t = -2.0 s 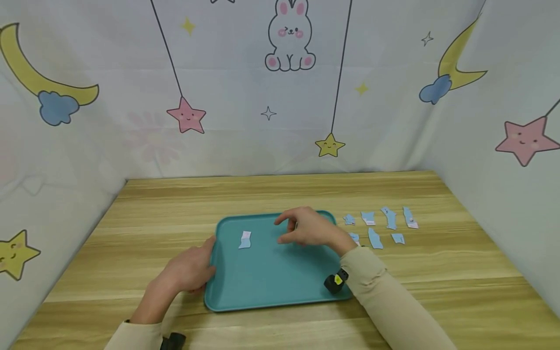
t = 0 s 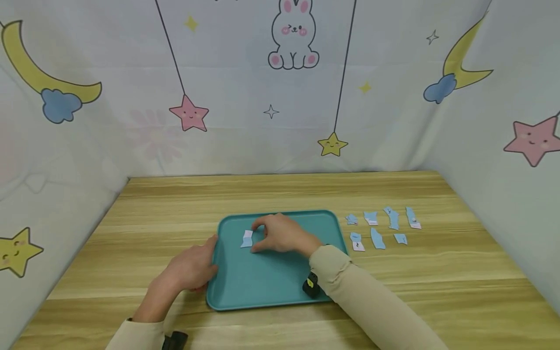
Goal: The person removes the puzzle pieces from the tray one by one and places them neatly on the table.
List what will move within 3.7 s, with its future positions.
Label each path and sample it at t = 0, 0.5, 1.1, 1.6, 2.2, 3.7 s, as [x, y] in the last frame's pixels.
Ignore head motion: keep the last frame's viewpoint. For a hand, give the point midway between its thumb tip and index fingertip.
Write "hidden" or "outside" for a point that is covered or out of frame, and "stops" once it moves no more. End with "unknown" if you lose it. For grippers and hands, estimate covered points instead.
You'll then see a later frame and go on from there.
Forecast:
light blue and white puzzle piece: [247, 239] [247, 239] [249, 240] [251, 239] [259, 234] [294, 233]
right hand: [248, 239] [245, 238] [247, 238] [250, 236] [257, 232] [291, 231]

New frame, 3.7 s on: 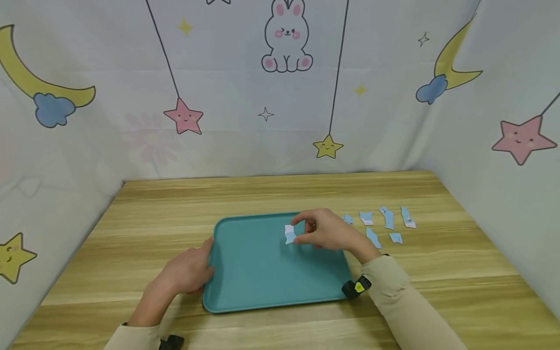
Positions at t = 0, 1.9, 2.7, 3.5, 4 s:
light blue and white puzzle piece: [290, 234] [334, 232] [352, 228] [377, 227] [384, 227]
right hand: [287, 232] [331, 232] [349, 228] [373, 227] [379, 226]

